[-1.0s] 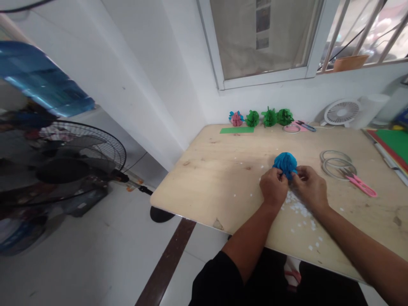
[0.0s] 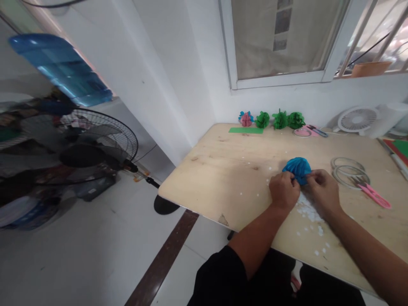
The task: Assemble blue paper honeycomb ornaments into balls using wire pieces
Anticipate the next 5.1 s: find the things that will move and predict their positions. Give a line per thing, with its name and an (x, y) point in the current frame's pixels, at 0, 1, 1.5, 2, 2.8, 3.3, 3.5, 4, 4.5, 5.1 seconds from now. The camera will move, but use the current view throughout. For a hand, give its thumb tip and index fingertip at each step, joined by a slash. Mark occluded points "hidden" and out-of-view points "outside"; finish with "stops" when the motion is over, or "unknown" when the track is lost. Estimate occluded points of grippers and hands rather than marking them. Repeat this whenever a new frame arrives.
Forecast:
left hand: (293, 181)/(295, 178) (296, 179)/(295, 177) (294, 178)/(294, 177) (289, 176)/(292, 176) (296, 180)/(301, 175) (291, 179)/(294, 173) (290, 177)/(289, 170) (288, 177)/(286, 162) (294, 180)/(293, 165) (298, 179)/(290, 162)
right hand: (306, 176)/(307, 177) (297, 176)/(306, 173) (301, 175)/(306, 173) (304, 175)/(307, 173) (305, 174)/(305, 175) (306, 175)/(309, 173) (306, 174)/(308, 172) (310, 172)/(310, 170) (314, 173)/(312, 169) (311, 171)/(307, 166)

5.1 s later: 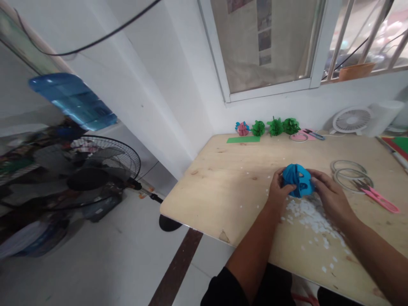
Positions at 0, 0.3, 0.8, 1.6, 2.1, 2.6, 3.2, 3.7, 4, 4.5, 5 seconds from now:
blue paper honeycomb ornament: (297, 180) (292, 178) (292, 178) (290, 175) (288, 176) (285, 175) (287, 175) stops
left hand: (297, 187)/(287, 170) (294, 186)/(282, 167) (296, 185)/(284, 168) (297, 180)/(280, 167) (297, 180)/(278, 167) (296, 180)/(278, 167) (298, 182)/(280, 167) (301, 180)/(282, 166) stops
right hand: (308, 177)/(305, 173) (299, 184)/(298, 169) (297, 184)/(298, 170) (300, 185)/(301, 173) (300, 186)/(298, 174) (298, 189)/(293, 177) (300, 188)/(295, 179) stops

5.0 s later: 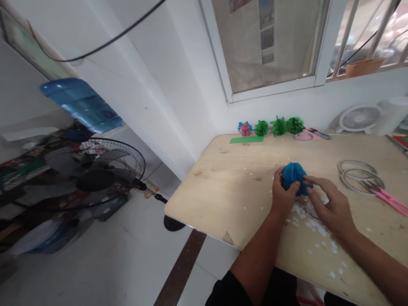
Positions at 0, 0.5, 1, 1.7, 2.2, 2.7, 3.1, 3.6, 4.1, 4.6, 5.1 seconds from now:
blue paper honeycomb ornament: (295, 178) (294, 178) (293, 178) (301, 179) (301, 179) (301, 179) (306, 179) (306, 182) (308, 185) (308, 185) (303, 182)
left hand: (301, 182)/(288, 168) (304, 181)/(289, 169) (299, 182)/(287, 168) (307, 183)/(293, 167) (302, 180)/(292, 168) (307, 184)/(295, 169) (314, 190)/(296, 168) (316, 192)/(300, 169) (319, 196)/(304, 170) (319, 196)/(305, 169) (315, 194)/(298, 168)
right hand: (308, 189)/(303, 179) (309, 188)/(305, 176) (309, 188)/(304, 180) (311, 183)/(311, 183) (310, 183)/(309, 183) (311, 184)/(309, 184) (316, 180)/(316, 185) (316, 179)/(315, 181) (318, 180)/(317, 184) (320, 180)/(318, 184) (314, 182)/(310, 181)

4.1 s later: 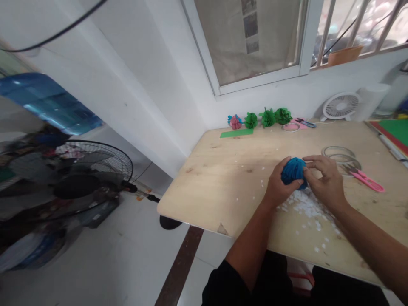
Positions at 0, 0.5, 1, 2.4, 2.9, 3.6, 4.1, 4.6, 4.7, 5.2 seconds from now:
blue paper honeycomb ornament: (295, 173) (295, 172) (290, 170) (286, 169) (285, 170) (281, 171) (280, 172) (279, 166) (278, 166) (274, 166)
pink-handled thread snips: (366, 179) (366, 179) (366, 179) (366, 179) (366, 179) (366, 179) (366, 179) (363, 178) (363, 178) (361, 171)
left hand: (305, 182)/(291, 158) (305, 182)/(292, 158) (301, 180)/(286, 158) (293, 174)/(278, 157) (292, 175)/(275, 158) (281, 170)/(272, 160) (277, 172)/(271, 162) (275, 169)/(271, 161) (272, 168)/(267, 160) (317, 179)/(323, 173)
right hand: (303, 168)/(303, 171) (305, 167)/(304, 171) (300, 169)/(296, 168) (297, 172)/(293, 163) (296, 172)/(291, 163) (365, 163)/(364, 162) (384, 180)/(381, 180) (360, 166)/(357, 170) (356, 168)/(356, 172) (353, 175)/(359, 177)

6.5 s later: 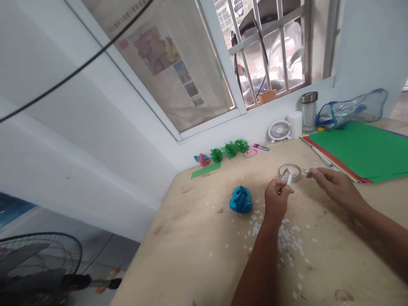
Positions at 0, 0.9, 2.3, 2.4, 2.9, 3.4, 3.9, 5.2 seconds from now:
pink-handled thread snips: (310, 173) (308, 181) (313, 178) (314, 178) (313, 181) (304, 187) stops
thin ring-shaped tape roll: (289, 175) (288, 184) (282, 180) (285, 180) (291, 185) stops
left hand: (290, 188)/(288, 186) (293, 189)/(290, 190) (287, 190)/(288, 188) (289, 190)/(291, 187) (286, 186)/(290, 181) (288, 186)/(292, 184) (281, 183)/(283, 181) (283, 183)/(278, 179)
right hand: (310, 171)/(310, 183) (302, 181)/(304, 182) (304, 176)/(310, 182) (304, 176)/(309, 180) (303, 181)/(308, 180) (296, 187)/(304, 188) stops

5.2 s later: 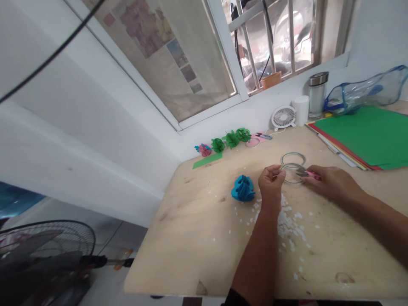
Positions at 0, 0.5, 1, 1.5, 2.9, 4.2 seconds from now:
small piece of white tape: (281, 170) (291, 175) (296, 178) (298, 177) (298, 178) (289, 173)
left hand: (286, 171)/(281, 167) (289, 176)/(292, 176) (293, 181)/(297, 181) (293, 181)/(297, 181) (292, 181)/(296, 181) (287, 174)/(289, 171)
right hand: (300, 177)/(308, 179) (301, 174)/(298, 176) (300, 179)/(302, 183) (304, 175)/(306, 178) (304, 173)/(306, 175) (295, 171)/(310, 184)

